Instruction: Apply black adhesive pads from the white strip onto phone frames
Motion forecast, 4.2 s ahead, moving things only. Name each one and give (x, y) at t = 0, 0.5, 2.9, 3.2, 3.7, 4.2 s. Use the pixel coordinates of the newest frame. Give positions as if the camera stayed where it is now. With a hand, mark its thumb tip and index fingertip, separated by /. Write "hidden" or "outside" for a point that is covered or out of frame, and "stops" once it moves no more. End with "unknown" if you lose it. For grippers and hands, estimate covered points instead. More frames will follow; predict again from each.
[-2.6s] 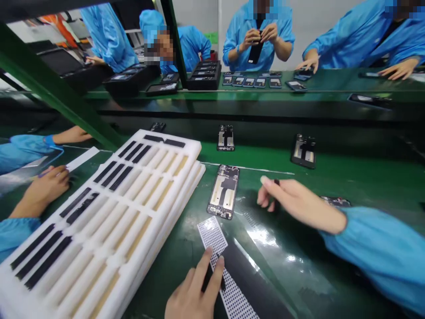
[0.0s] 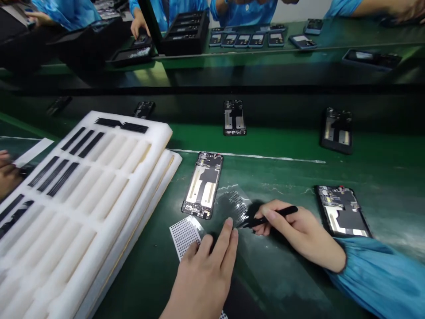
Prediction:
black tweezers: (269, 217) (269, 218) hidden outside outside outside
left hand: (210, 259)/(235, 232) (211, 259)/(235, 232) outside outside outside outside

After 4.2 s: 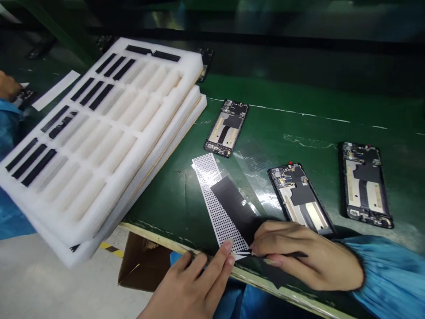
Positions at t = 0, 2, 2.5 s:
black tweezers: (274, 253) (350, 151) (372, 159)
right hand: (270, 261)/(252, 261) (343, 147)/(325, 151) (376, 146)/(344, 160)

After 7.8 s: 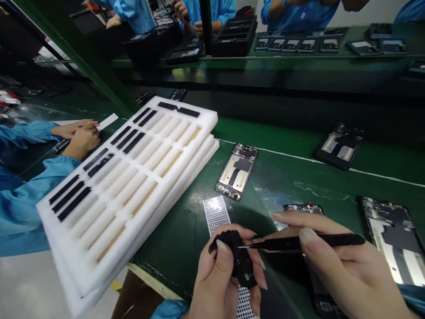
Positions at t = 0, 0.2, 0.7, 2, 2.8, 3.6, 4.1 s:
black tweezers: (302, 242) (304, 244) (309, 254) (324, 179) (364, 206) (381, 177) outside
black plastic cover pieces: (235, 256) (239, 257) (240, 258) hidden (286, 211) (258, 199) hidden
left hand: (225, 237)/(252, 236) (228, 237)/(252, 236) (242, 243)/(254, 236) (243, 208)/(265, 191) (293, 215)/(310, 218) (272, 206)/(276, 202) outside
right hand: (297, 236)/(270, 245) (293, 233)/(270, 240) (288, 254)/(271, 233) (318, 171)/(302, 183) (345, 202)/(326, 201) (364, 178)/(336, 190) outside

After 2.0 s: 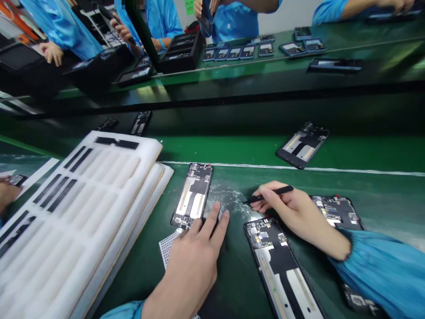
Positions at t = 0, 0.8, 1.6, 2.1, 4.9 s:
black tweezers: (269, 195) (288, 240) (300, 200) outside (325, 221)
black plastic cover pieces: hidden (222, 259) (196, 246) hidden hidden
left hand: (204, 242)/(225, 214) (228, 263)/(245, 262) (208, 254)/(218, 242) outside outside
right hand: (260, 190)/(253, 200) (275, 235)/(256, 238) (288, 201)/(269, 218) outside (320, 212)/(302, 216)

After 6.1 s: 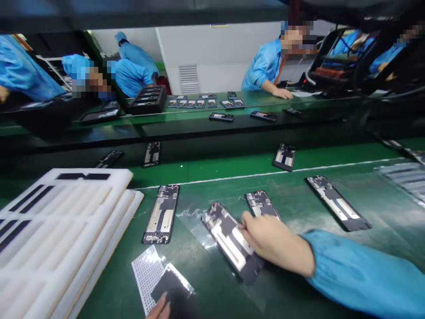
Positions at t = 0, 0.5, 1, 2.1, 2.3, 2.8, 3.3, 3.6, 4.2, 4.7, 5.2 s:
black tweezers: hidden hidden hidden (178, 250) (174, 251) (178, 265) (190, 267) (191, 257) (215, 198) (215, 198) (215, 218)
black plastic cover pieces: hidden hidden hidden (165, 295) (165, 294) outside (140, 315) (136, 316) hidden hidden (181, 245)
black phone frame: (231, 241) (241, 161) stops
black phone frame: (153, 154) (153, 154) hidden (235, 278) stops
right hand: (240, 221)/(244, 221) (165, 156)/(168, 151) unknown

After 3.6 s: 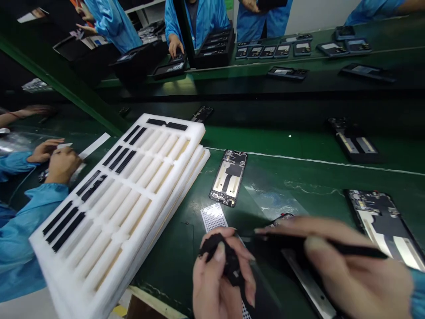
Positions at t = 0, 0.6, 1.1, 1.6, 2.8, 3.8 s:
black tweezers: (315, 245) (310, 178) (307, 178) (330, 206) hidden outside
black plastic cover pieces: (224, 260) hidden hidden (269, 217) (215, 251) hidden
left hand: (221, 240)/(228, 230) (231, 223)/(256, 198) (244, 213)/(259, 193) (272, 218)/(284, 207) (231, 258)/(231, 229) outside
right hand: (307, 222)/(284, 216) (303, 170)/(294, 186) (302, 171)/(293, 185) (321, 200)/(307, 207) unknown

